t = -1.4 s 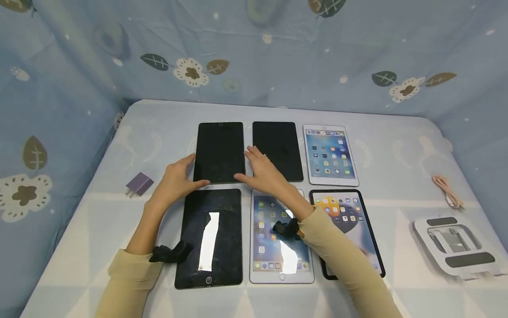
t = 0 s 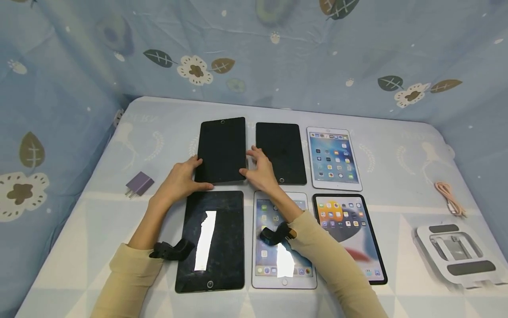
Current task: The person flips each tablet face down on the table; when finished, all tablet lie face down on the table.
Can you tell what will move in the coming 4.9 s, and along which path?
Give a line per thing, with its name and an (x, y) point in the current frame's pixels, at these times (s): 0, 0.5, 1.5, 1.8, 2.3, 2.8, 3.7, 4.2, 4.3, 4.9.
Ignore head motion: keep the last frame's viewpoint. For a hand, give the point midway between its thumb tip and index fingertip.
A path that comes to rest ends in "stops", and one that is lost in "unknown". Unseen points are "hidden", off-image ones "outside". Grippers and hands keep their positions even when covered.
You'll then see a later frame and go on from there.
black tablet with gray back: (221, 150) (232, 146) (244, 141) (241, 139) (230, 139) (221, 140) (220, 146) (224, 150) stops
left hand: (204, 172) (218, 173) (236, 172) (234, 171) (224, 157) (207, 155) (195, 166) (200, 176) stops
right hand: (240, 161) (247, 152) (249, 145) (243, 142) (230, 150) (224, 160) (228, 171) stops

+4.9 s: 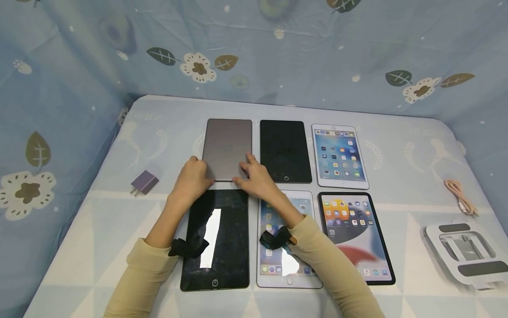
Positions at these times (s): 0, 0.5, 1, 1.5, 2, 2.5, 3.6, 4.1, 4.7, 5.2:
black tablet with gray back: (285, 151) (285, 151) (285, 151) (285, 151) (285, 150) (290, 144) (309, 139) (304, 135) (292, 137) (280, 139)
left hand: (205, 177) (218, 176) (261, 173) (266, 180) (267, 181) (272, 177) (297, 178) (304, 169) (292, 147) (269, 150)
right hand: (235, 170) (241, 165) (281, 164) (300, 167) (303, 164) (311, 153) (324, 147) (315, 147) (293, 159) (284, 164)

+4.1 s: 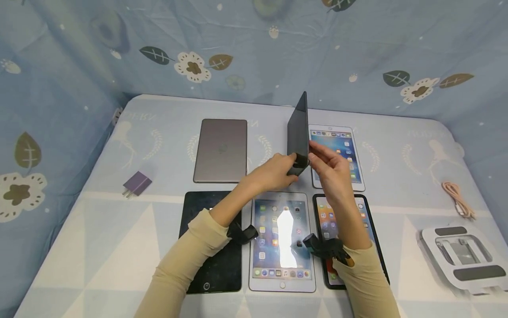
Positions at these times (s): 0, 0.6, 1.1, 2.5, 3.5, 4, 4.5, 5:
black tablet with gray back: (298, 136) (286, 138) (275, 140) (281, 152) stops
white tablet with gold back: (336, 156) (336, 156) (336, 156) (336, 156) (336, 156) (336, 156) (337, 157) (352, 148)
left hand: (298, 171) (286, 149) (263, 151) (258, 166) (306, 181) (315, 183) (316, 185) (332, 178)
right hand: (308, 148) (287, 161) (278, 166) (285, 175) (320, 167) (351, 176) (357, 173) (378, 160)

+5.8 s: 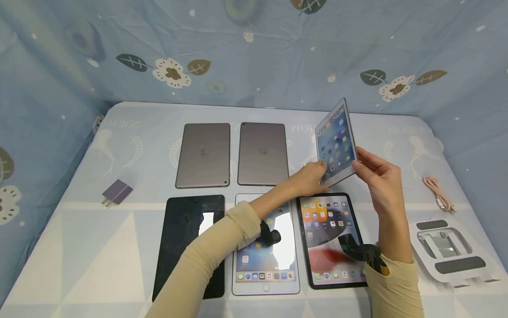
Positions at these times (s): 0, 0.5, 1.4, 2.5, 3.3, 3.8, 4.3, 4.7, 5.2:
white tablet with gold back: (336, 144) (330, 142) (311, 145) (316, 153) (317, 158) stops
left hand: (327, 178) (335, 162) (308, 156) (300, 176) (296, 179) (216, 190) (171, 220) stops
right hand: (354, 154) (343, 154) (314, 166) (320, 173) (315, 173) (242, 197) (219, 211) (217, 216) (219, 210)

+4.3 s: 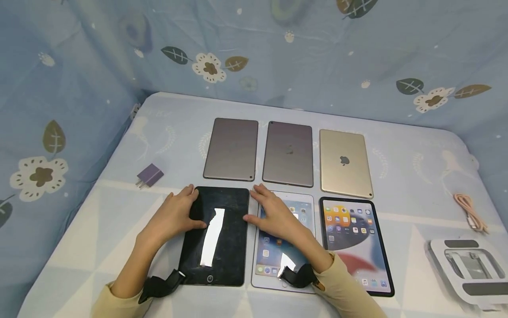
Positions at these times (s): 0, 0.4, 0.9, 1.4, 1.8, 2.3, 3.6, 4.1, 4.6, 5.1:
black tablet with gray back: (215, 234) (215, 234) (215, 233) (220, 231) (234, 228) (244, 228) (239, 222) (225, 222) (218, 224) (219, 226)
left hand: (199, 207) (198, 210) (198, 210) (205, 209) (220, 209) (236, 209) (238, 197) (213, 192) (194, 200) (194, 205)
right hand: (245, 204) (243, 209) (245, 203) (243, 199) (252, 193) (258, 192) (245, 201) (238, 212) (237, 223) (238, 225)

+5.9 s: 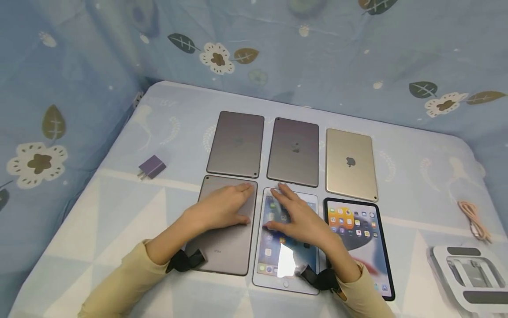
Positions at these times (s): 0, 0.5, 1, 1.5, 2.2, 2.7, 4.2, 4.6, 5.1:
white tablet with gold back: (287, 239) (287, 239) (287, 239) (287, 239) (290, 240) (297, 239) (303, 234) (289, 232) (288, 231)
left hand: (249, 203) (266, 205) (266, 209) (266, 215) (267, 218) (288, 221) (309, 207) (289, 203) (273, 206)
right hand: (267, 207) (296, 212) (309, 214) (303, 208) (314, 206) (320, 200) (311, 196) (297, 208) (294, 211)

